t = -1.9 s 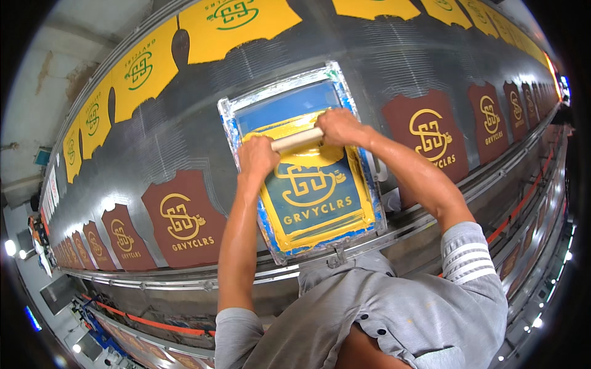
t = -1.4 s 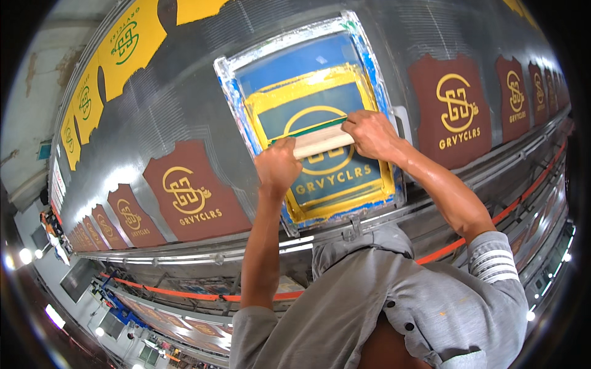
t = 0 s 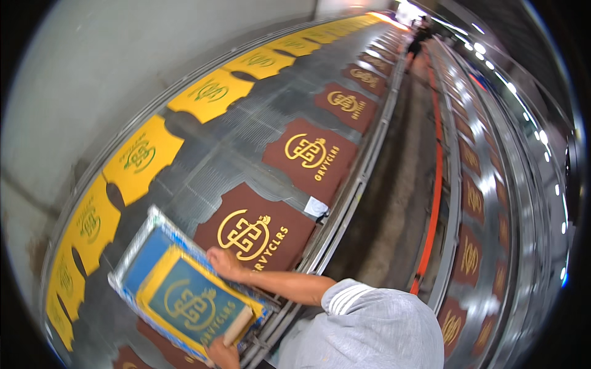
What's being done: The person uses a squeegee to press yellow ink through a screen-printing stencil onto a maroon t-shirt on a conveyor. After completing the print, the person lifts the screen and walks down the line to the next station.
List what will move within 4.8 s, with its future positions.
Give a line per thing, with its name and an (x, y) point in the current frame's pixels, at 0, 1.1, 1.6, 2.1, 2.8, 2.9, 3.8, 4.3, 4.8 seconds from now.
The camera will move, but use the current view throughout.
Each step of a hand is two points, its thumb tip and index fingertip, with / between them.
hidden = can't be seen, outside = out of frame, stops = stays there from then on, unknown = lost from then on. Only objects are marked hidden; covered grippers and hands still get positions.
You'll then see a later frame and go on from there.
screen-printing frame with blue mesh: (185, 291) (182, 317) (174, 320) (174, 320) (174, 320) (174, 320) (146, 358) (156, 360) (145, 367)
wooden squeegee: (235, 329) (233, 353) (219, 336) (167, 306) (225, 356) (224, 355) outside outside outside
left hand: (238, 340)/(230, 337) (224, 363)/(221, 360) (206, 348)/(207, 343) (160, 320)/(161, 315) (220, 366)/(213, 359) (221, 366)/(214, 359) outside outside outside
right hand: (217, 252)/(216, 250) (198, 281)/(198, 279) (195, 296)/(195, 288) (178, 290)/(176, 290) (237, 344)/(230, 342) (236, 347)/(229, 342) (162, 333)/(163, 329) (161, 338)/(163, 334) (149, 362)/(150, 360)

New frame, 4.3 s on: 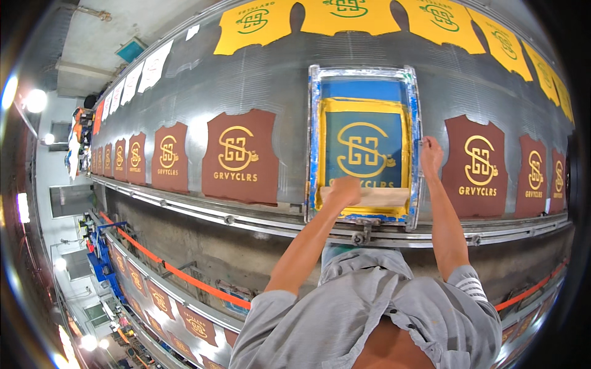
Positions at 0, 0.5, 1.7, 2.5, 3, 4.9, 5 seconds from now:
screen-printing frame with blue mesh: (363, 144) (362, 140) (362, 140) (253, 134) (251, 142) (244, 141) (244, 141)
wooden squeegee: (369, 196) (369, 147) (362, 204) (252, 195) (247, 193) stops
left hand: (352, 196)/(351, 193) (348, 149)/(349, 145) (335, 206)/(338, 197) (237, 197)/(240, 189) (230, 191)/(233, 189) (228, 197)/(231, 190) (228, 197)/(231, 191)
right hand: (426, 139)/(425, 137) (395, 143)/(393, 142) (390, 186)/(399, 169) (301, 131)/(303, 132) (294, 134)/(298, 136) (284, 132)/(296, 127) (286, 131)/(296, 127)

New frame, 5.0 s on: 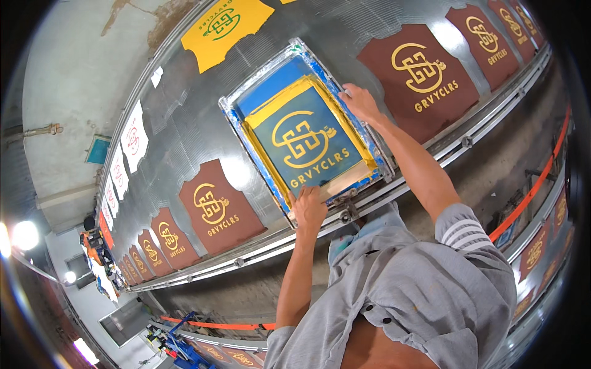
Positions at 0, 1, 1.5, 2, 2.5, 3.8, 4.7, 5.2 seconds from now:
screen-printing frame with blue mesh: (301, 129) (219, 188) (223, 185) (214, 191) (214, 191) (209, 191) (177, 222) (172, 224)
wooden squeegee: (336, 184) (244, 237) (238, 226) (233, 213) (204, 176) (237, 237) (195, 246) (167, 218)
left hand: (319, 200)/(318, 192) (231, 246)/(234, 238) (224, 233)/(228, 230) (218, 221)/(220, 214) (194, 187)/(197, 181) (224, 243)/(227, 237) (187, 253)/(188, 249) (162, 225)/(164, 220)
right hand: (343, 91)/(347, 85) (244, 163)/(245, 160) (249, 157)/(250, 155) (225, 181)/(227, 173) (218, 167)/(216, 165) (230, 164)/(238, 164) (187, 209)/(193, 208) (173, 216)/(173, 213)

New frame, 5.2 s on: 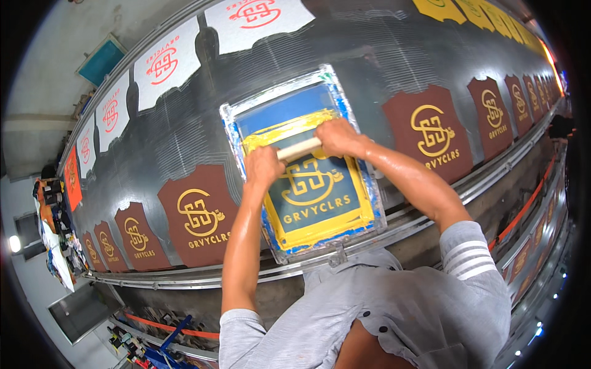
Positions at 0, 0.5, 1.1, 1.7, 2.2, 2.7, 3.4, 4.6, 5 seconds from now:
screen-printing frame with blue mesh: (301, 166) (301, 166) (301, 166) (262, 172) (206, 198) (204, 199) (204, 199) (222, 177) (172, 203)
wooden squeegee: (298, 149) (302, 172) (317, 230) (294, 236) (229, 256) (220, 234) (194, 187) (230, 227) (183, 238)
left hand: (276, 162)/(278, 154) (275, 187)/(280, 175) (299, 241)/(299, 228) (271, 248)/(273, 238) (216, 264)/(218, 256) (203, 242)/(207, 234) (177, 200)/(182, 191) (225, 232)/(223, 229) (184, 242)/(182, 239)
right hand: (325, 145)/(321, 141) (332, 166)/(329, 164) (343, 215)/(342, 199) (331, 143)/(330, 139) (256, 175)/(259, 171) (236, 181)/(245, 172) (216, 181)/(210, 178) (266, 127)/(270, 123) (206, 164)/(209, 157)

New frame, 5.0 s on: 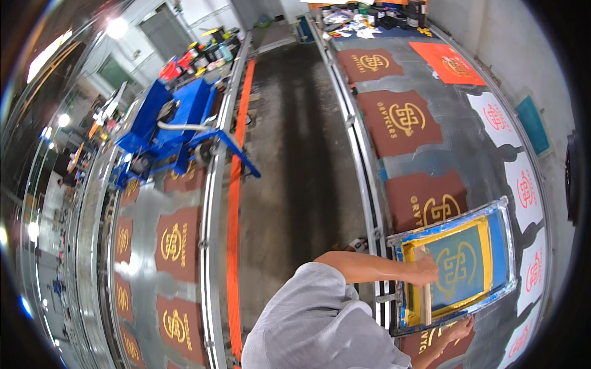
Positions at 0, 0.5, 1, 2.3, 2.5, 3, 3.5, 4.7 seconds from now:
screen-printing frame with blue mesh: (452, 266) (455, 238) (452, 232) (445, 235) (445, 235) (445, 235) (445, 235) (449, 199)
wooden squeegee: (424, 284) (411, 259) (418, 229) (414, 230) (437, 247) (469, 230) (437, 237) (412, 217)
left hand: (418, 282)/(422, 280) (406, 244)/(408, 243) (410, 218)/(415, 213) (413, 215)/(415, 213) (431, 226)/(433, 223) (464, 207)/(464, 210) (429, 212)/(436, 219) (402, 208)/(405, 208)
right hand: (470, 320)/(472, 318) (461, 293)/(463, 291) (462, 263)/(463, 264) (460, 270)/(461, 277) (454, 257)/(457, 259) (474, 256)/(474, 251) (438, 266)/(441, 264) (468, 260)/(466, 260)

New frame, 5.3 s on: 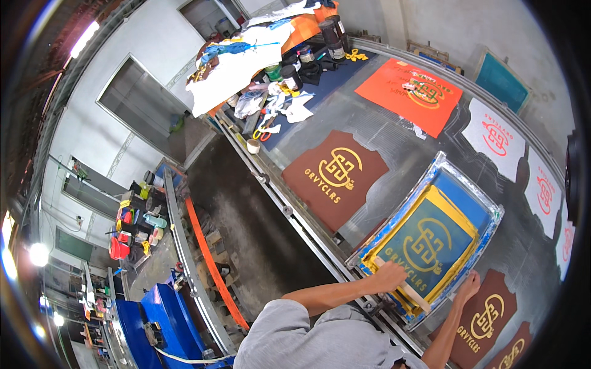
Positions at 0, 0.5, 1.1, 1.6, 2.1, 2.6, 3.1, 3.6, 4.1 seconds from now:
screen-printing frame with blue mesh: (429, 240) (425, 242) (429, 239) (429, 239) (429, 239) (426, 243) (357, 170) (349, 171) (348, 167)
wooden squeegee: (403, 284) (402, 281) (441, 234) (432, 237) (385, 288) (394, 285) (321, 212) (313, 204) (322, 193)
left hand: (395, 282)/(395, 281) (397, 278)/(396, 275) (426, 223)/(427, 224) (412, 221)/(420, 223) (369, 272)/(377, 272) (381, 277)/(383, 276) (307, 200)/(316, 201) (299, 190)/(307, 191) (312, 181)/(315, 179)
right hand: (474, 271)/(472, 270) (472, 268)/(471, 266) (452, 249)/(452, 247) (447, 256)/(448, 252) (396, 308)/(400, 302) (469, 268)/(471, 267) (398, 197)/(399, 196) (384, 192)/(385, 191) (370, 178)/(378, 179)

